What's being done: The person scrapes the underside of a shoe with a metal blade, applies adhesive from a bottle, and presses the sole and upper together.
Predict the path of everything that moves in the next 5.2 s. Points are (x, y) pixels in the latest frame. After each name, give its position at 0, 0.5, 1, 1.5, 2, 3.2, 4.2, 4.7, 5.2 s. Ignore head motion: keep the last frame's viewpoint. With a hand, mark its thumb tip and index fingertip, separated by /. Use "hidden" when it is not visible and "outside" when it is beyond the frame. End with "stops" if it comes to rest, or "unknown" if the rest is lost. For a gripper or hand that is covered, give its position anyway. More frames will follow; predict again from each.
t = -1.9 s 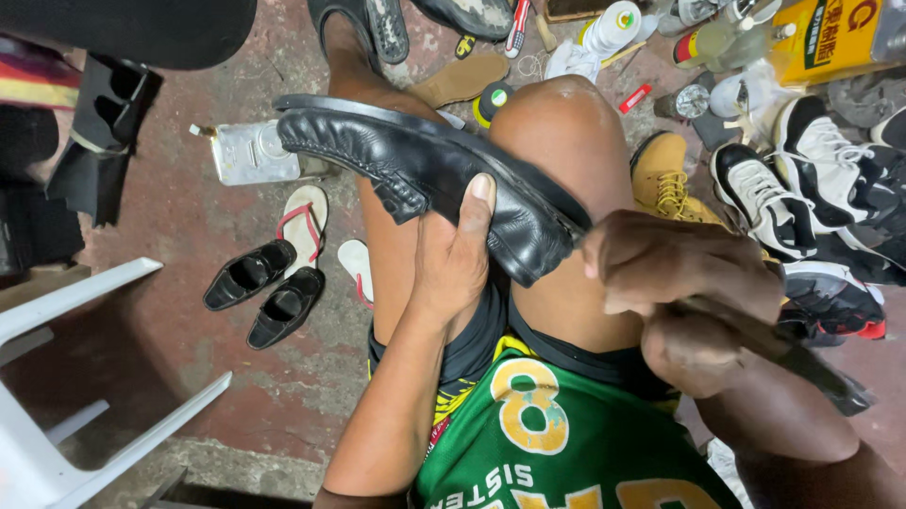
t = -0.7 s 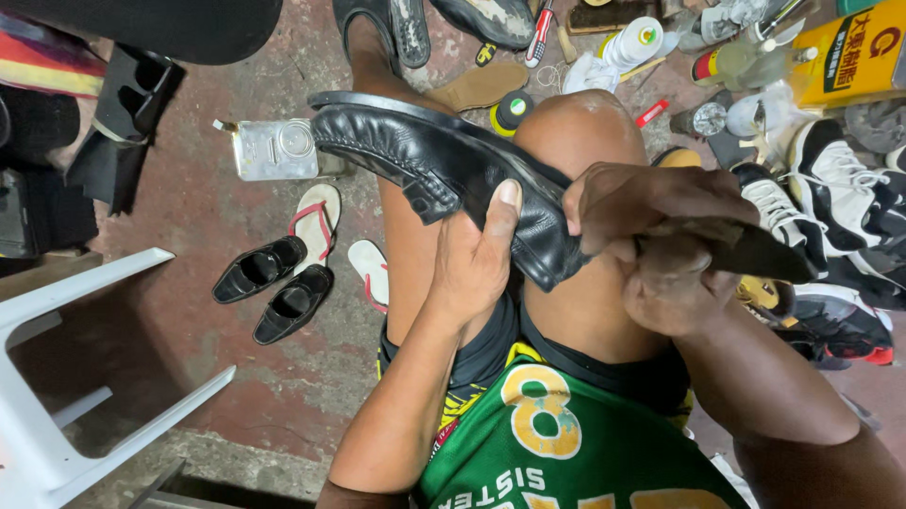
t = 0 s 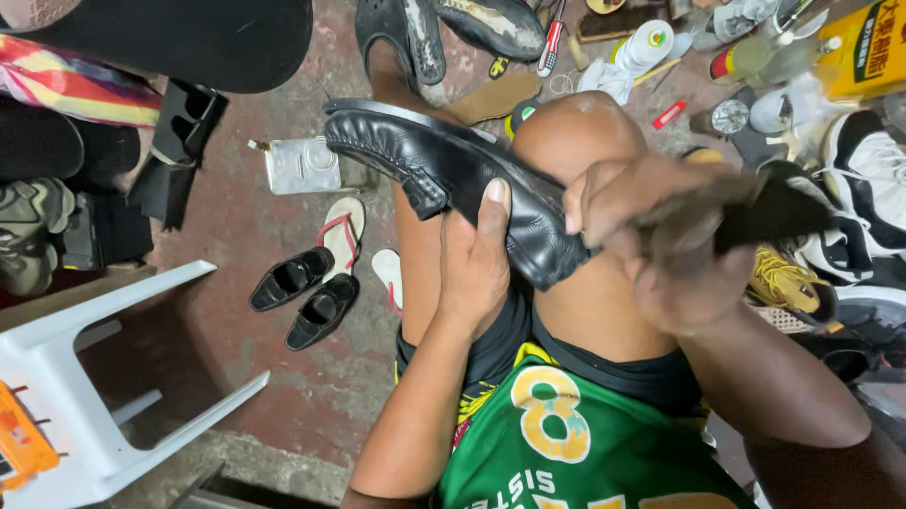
black leather loafer: (456, 177) (452, 163) (456, 168) (452, 167) (457, 176) (322, 45) (390, 83) (390, 105) (399, 88)
long metal knife: (701, 219) (673, 230) (620, 272) (648, 224) (683, 144) (505, 205) hidden hidden hidden
left hand: (499, 181)/(519, 178) (478, 157)/(487, 162) (491, 164)/(454, 123) (475, 162)/(463, 138) (478, 168)/(475, 152) (295, 11)/outside (464, 93)/(470, 74) (458, 123)/(443, 68) (418, 93)/(423, 73)
right hand: (726, 180)/(623, 233) (619, 247)/(594, 259) (610, 301)/(564, 247) (674, 238)/(584, 233) (736, 125)/(629, 200) (498, 226)/(500, 203) (487, 62)/(472, 48) outside/(512, 38) (456, 45)/(484, 33)

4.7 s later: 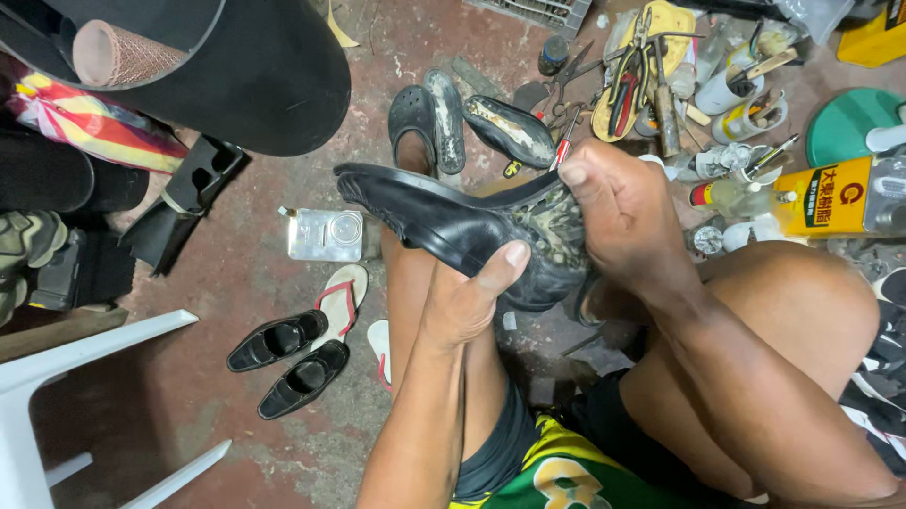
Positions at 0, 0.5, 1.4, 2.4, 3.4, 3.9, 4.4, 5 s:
black leather loafer: (456, 229) (459, 211) (482, 235) (501, 221) (507, 242) (471, 231) (423, 189) (418, 190)
left hand: (520, 255)/(504, 202) (478, 219)/(480, 200) (511, 263)/(492, 203) (521, 229)/(516, 185) (515, 246)/(538, 228) (474, 209)/(474, 197) (408, 171)/(429, 182) (392, 163)/(417, 173)
right hand: (565, 162)/(570, 191) (527, 194)/(550, 186) (561, 146)/(540, 160) (576, 117)/(572, 129) (561, 241)/(567, 237) (528, 211)/(516, 217) (486, 276)/(495, 277) (501, 286)/(502, 279)

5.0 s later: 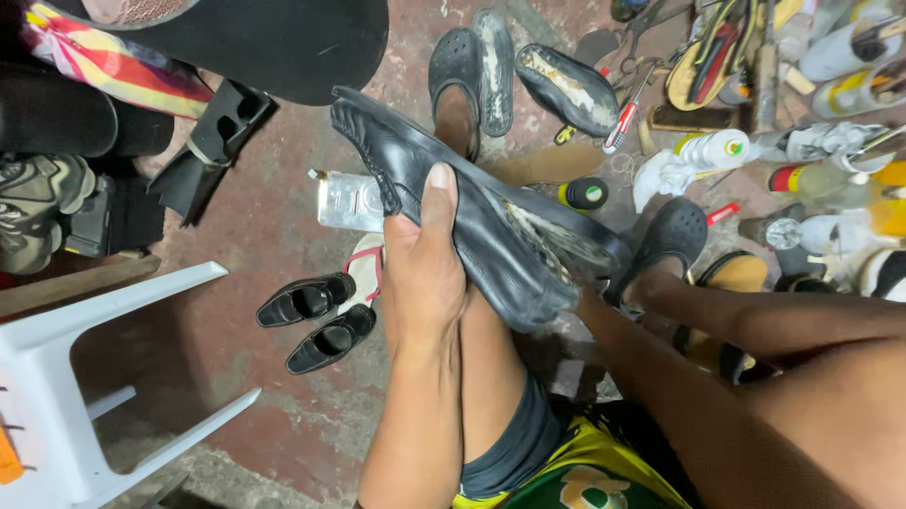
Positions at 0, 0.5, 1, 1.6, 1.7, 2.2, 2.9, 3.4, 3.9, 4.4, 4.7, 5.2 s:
black leather loafer: (467, 205) (496, 374) (594, 332) (598, 314) (598, 316) (592, 315) (586, 308) (584, 303) (578, 303) (573, 305) (582, 321) (576, 307)
long metal knife: hidden (772, 251) outside outside outside outside outside outside outside outside outside outside
left hand: (440, 172)/(468, 183) (465, 341)/(492, 329) (615, 319)/(611, 316) (619, 310)/(602, 277) (625, 312)/(605, 277) (630, 324)/(614, 288) (623, 311)/(614, 279) (609, 300)/(604, 273) (599, 299)/(595, 275) (605, 307)/(596, 285) (611, 315)/(604, 283) (606, 311)/(597, 276)
right hand: (536, 280)/(538, 271) (754, 243)/(753, 187) outside (787, 497)/(741, 454) outside/(735, 459) (741, 472)/(723, 447) outside/(723, 451) (770, 484)/(744, 450) (868, 389)/(784, 385) (751, 498)/(699, 429) (856, 432)/(781, 399) (780, 489)/(743, 439)

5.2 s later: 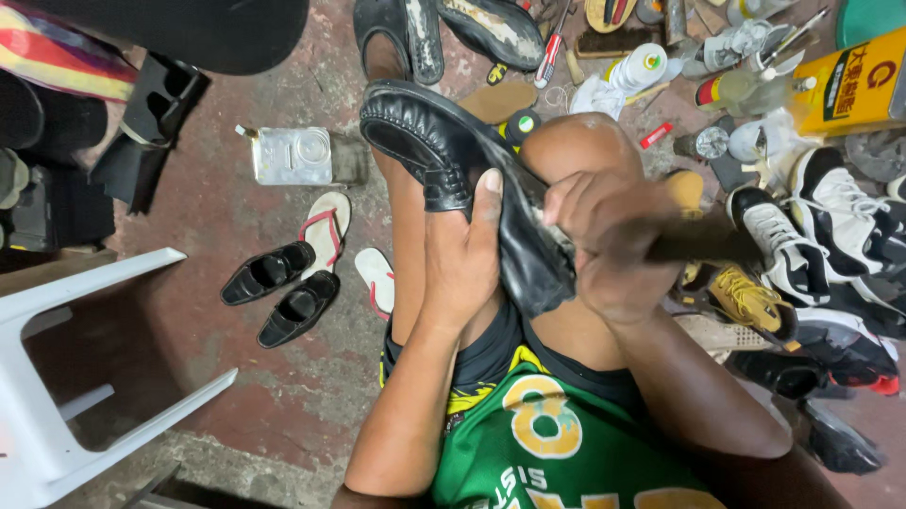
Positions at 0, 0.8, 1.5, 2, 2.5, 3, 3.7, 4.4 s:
black leather loafer: (467, 184) (463, 187) (378, 98) (331, 34) (366, 52) (421, 67) (462, 56) (499, 103)
long metal knife: (658, 240) (675, 221) (602, 82) (504, 209) (494, 198) stops
left hand: (490, 180)/(484, 153) (483, 178)/(477, 154) (267, 26)/(286, 73) outside/(306, 2) outside/(361, 7) (423, 42)/(432, 30) (493, 55)/(505, 70) (531, 110)/(536, 100)
right hand: (591, 251)/(596, 248) (644, 217)/(614, 242) (622, 39)/(585, 77) (499, 224)/(502, 203) (510, 66)/(484, 88) (483, 85)/(478, 50) (522, 55)/(532, 36) (546, 62)/(597, 64)

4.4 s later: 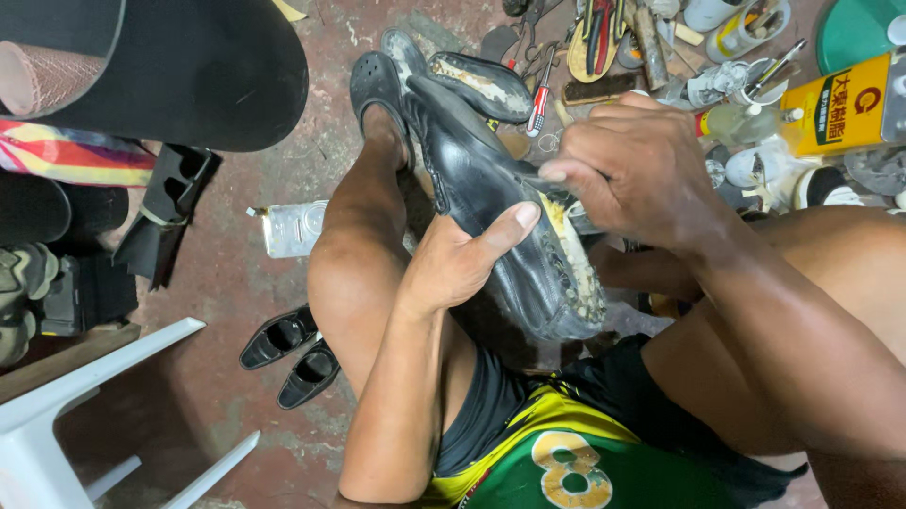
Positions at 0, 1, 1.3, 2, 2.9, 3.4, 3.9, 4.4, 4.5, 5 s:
black leather loafer: (498, 205) (474, 148) (462, 146) (446, 149) (445, 141) (556, 183) (529, 189) (525, 210) (517, 208) (474, 194)
left hand: (530, 213)/(535, 198) (512, 160)/(486, 139) (472, 148)/(456, 139) (483, 157)/(460, 145) (469, 153)/(454, 142) (523, 281)/(534, 168) (538, 146)/(557, 152) (533, 169)/(546, 150) (528, 171)/(541, 165) (470, 165)/(484, 172)
right hand: (541, 169)/(591, 167) (522, 161)/(534, 163) (498, 189)/(492, 167) (508, 177)/(483, 179) (542, 179)/(520, 187) (570, 140)/(587, 128) (552, 144)/(567, 129) (551, 129)/(573, 144) (551, 138)/(569, 151) (516, 156)/(536, 155)

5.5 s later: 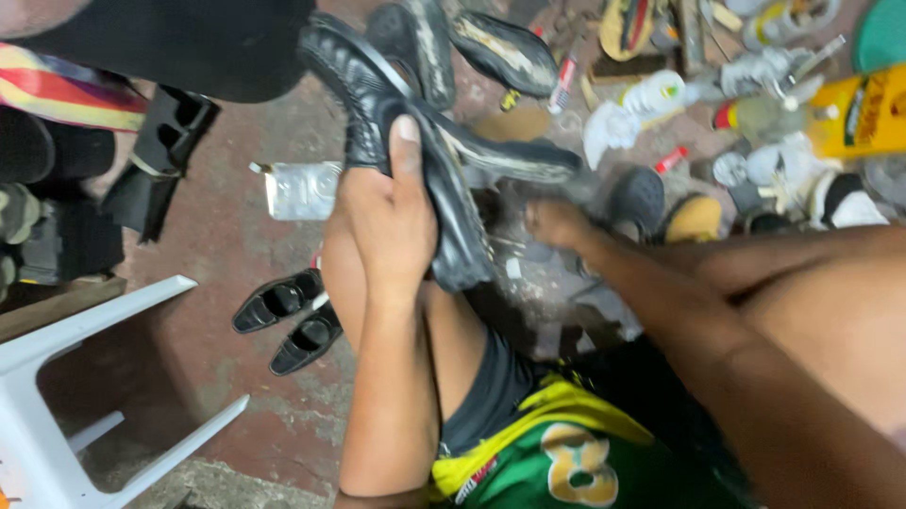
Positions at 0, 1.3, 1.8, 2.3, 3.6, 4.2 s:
black leather loafer: (418, 148) (396, 207) (544, 266) (546, 243) (540, 241) (539, 246)
long metal knife: (535, 219) (597, 288) outside (725, 357) (696, 329) (669, 376)
left hand: (399, 124)/(416, 147) (376, 159)/(408, 175) (544, 229)/(526, 289) (566, 221)/(544, 269) (560, 224)/(543, 262) (557, 227)/(554, 238)
right hand: (531, 225)/(534, 217) (625, 322)/(617, 285) (902, 476)/(858, 417) (687, 349)/(667, 319) (665, 309)/(659, 297) (630, 372)/(619, 335)

